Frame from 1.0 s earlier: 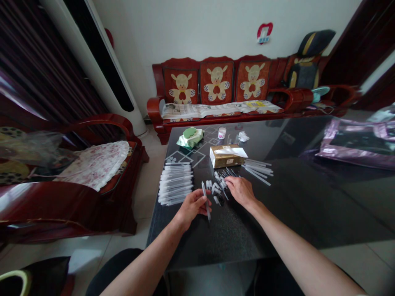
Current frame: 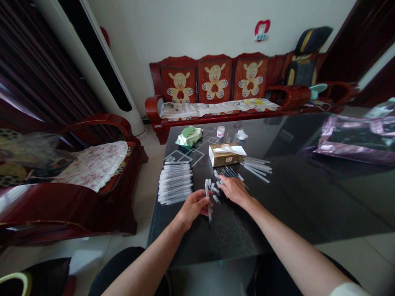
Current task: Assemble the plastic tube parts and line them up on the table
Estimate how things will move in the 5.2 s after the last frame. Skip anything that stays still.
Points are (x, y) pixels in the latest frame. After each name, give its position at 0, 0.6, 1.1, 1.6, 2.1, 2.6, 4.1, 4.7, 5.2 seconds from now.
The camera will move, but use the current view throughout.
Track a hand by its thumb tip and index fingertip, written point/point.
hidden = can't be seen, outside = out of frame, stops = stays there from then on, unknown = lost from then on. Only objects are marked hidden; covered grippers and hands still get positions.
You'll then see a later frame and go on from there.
translucent plastic pen tube: (209, 204) (209, 204) (206, 197) (207, 196) (203, 192) (202, 193) (204, 192) (206, 197) (204, 192)
small translucent end plug: hidden (218, 182) (214, 189) (208, 190) (187, 179) (190, 181) (192, 183) (197, 189) (195, 184)
left hand: (212, 197)/(213, 194) (213, 198)/(214, 196) (208, 192)/(209, 191) (208, 192)/(210, 192) (188, 177)/(186, 179) (189, 178)/(186, 177) (194, 181)/(195, 179) stops
right hand: (221, 184)/(218, 178) (219, 187)/(217, 181) (215, 191)/(211, 184) (211, 195)/(207, 191) (212, 201)/(210, 210) (212, 203)/(218, 214) (214, 198)/(215, 209) (212, 202)/(214, 210) (214, 197)/(212, 206)

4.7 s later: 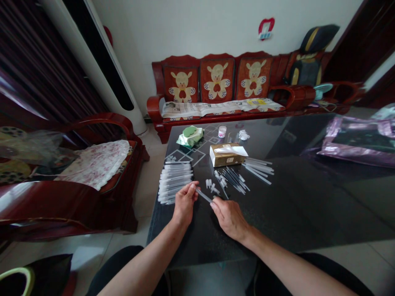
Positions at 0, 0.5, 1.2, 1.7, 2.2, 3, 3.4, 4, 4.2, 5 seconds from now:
translucent plastic pen tube: (206, 197) (204, 193) (201, 202) (174, 183) (176, 181) hidden hidden hidden hidden hidden
thin black pen refill: hidden hidden hidden hidden hidden (240, 182) (240, 183) (230, 182) (211, 210) (218, 218)
translucent plastic pen tube: (258, 176) (258, 176) (258, 176) (258, 176) (258, 176) (258, 176) (258, 176) (258, 176) (257, 174) (235, 175)
left hand: (196, 185)/(198, 182) (195, 182)/(197, 181) (211, 208)/(216, 204) (184, 183)/(187, 183) (183, 185)/(188, 184) (216, 210)/(222, 207) (215, 206)/(221, 205) (205, 188)/(207, 191) (206, 188)/(209, 192) (221, 204)/(225, 198)
right hand: (212, 203)/(214, 211) (214, 198)/(212, 207) (212, 202)/(215, 211) (219, 197)/(216, 198) (245, 177)/(241, 177) (248, 184)/(247, 186) (248, 186)/(248, 188) (237, 188)/(237, 190) (265, 177)/(264, 179) (233, 184)/(231, 181)

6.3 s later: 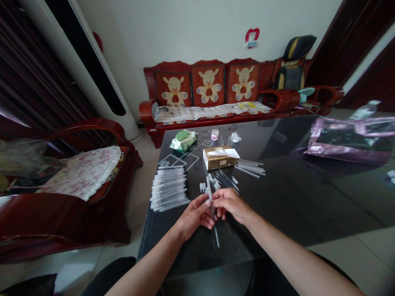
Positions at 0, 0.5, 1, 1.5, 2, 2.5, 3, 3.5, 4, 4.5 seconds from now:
thin black pen refill: (215, 225) (209, 211) (206, 206) hidden hidden hidden hidden hidden hidden hidden
translucent plastic pen tube: (210, 194) (194, 191) (199, 195) (204, 198) (197, 195) (194, 195) stops
small pen tip cone: hidden hidden hidden hidden hidden hidden (223, 197) (211, 197) stops
left hand: (211, 201)/(213, 199) (199, 190)/(203, 195) (203, 193)/(209, 200) (208, 197)/(215, 203) (202, 195)/(203, 196) stops
right hand: (211, 203)/(211, 202) (217, 222)/(221, 224) (214, 222)/(220, 229) (211, 215)/(220, 221) (229, 183)/(231, 193) (227, 194)/(224, 197) (225, 197)/(224, 199) (215, 197)/(213, 198) (213, 199)/(213, 196) (213, 200)/(212, 197)

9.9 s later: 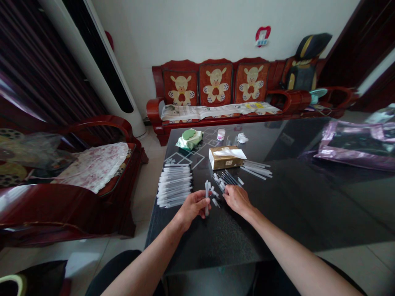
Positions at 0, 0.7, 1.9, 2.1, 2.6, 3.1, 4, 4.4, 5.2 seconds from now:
translucent plastic pen tube: (207, 200) (206, 196) (203, 194) (209, 199) (217, 202) (217, 202) (218, 202) (209, 201) (201, 208)
small translucent end plug: hidden hidden (221, 193) (224, 189) (227, 185) (226, 187) (224, 192) (204, 181) (184, 208)
left hand: (211, 198)/(212, 194) (209, 197)/(211, 193) (207, 195)/(207, 192) (212, 199)/(216, 197) (217, 205)/(224, 206) (218, 204)/(223, 206) (218, 203)/(221, 213) (212, 196)/(213, 198) (215, 210)/(220, 205)
right hand: (225, 194)/(226, 196) (231, 193)/(230, 195) (219, 198)/(219, 194) (223, 188)/(225, 186) (227, 181)/(227, 184) (225, 184)/(224, 186) (222, 187)/(224, 191) (221, 186)/(219, 185) (216, 206)/(217, 211)

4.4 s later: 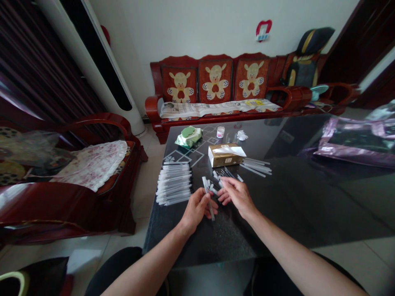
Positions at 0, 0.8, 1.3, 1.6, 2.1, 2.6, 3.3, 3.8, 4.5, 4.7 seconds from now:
translucent plastic pen tube: (209, 199) (200, 205) (172, 190) (174, 190) (174, 191) (177, 204) (175, 202) (176, 202) hidden hidden
small translucent end plug: (204, 178) (184, 206) (155, 194) hidden hidden hidden hidden hidden hidden hidden
left hand: (211, 193)/(212, 196) (214, 207)/(219, 203) (185, 189)/(188, 188) (185, 192)/(189, 191) (184, 193)/(189, 190) (186, 205)/(191, 198) (180, 203)/(186, 198) (181, 203)/(186, 198) (208, 206)/(210, 206) (212, 208)/(213, 210)
right hand: (221, 184)/(218, 183) (216, 204)/(217, 208) (217, 200)/(215, 202) (218, 200)/(216, 202) (204, 211)/(202, 196) (201, 217)/(200, 201) (198, 214)/(198, 196) (199, 212)/(198, 194) (261, 178)/(258, 172) (258, 179)/(257, 174)

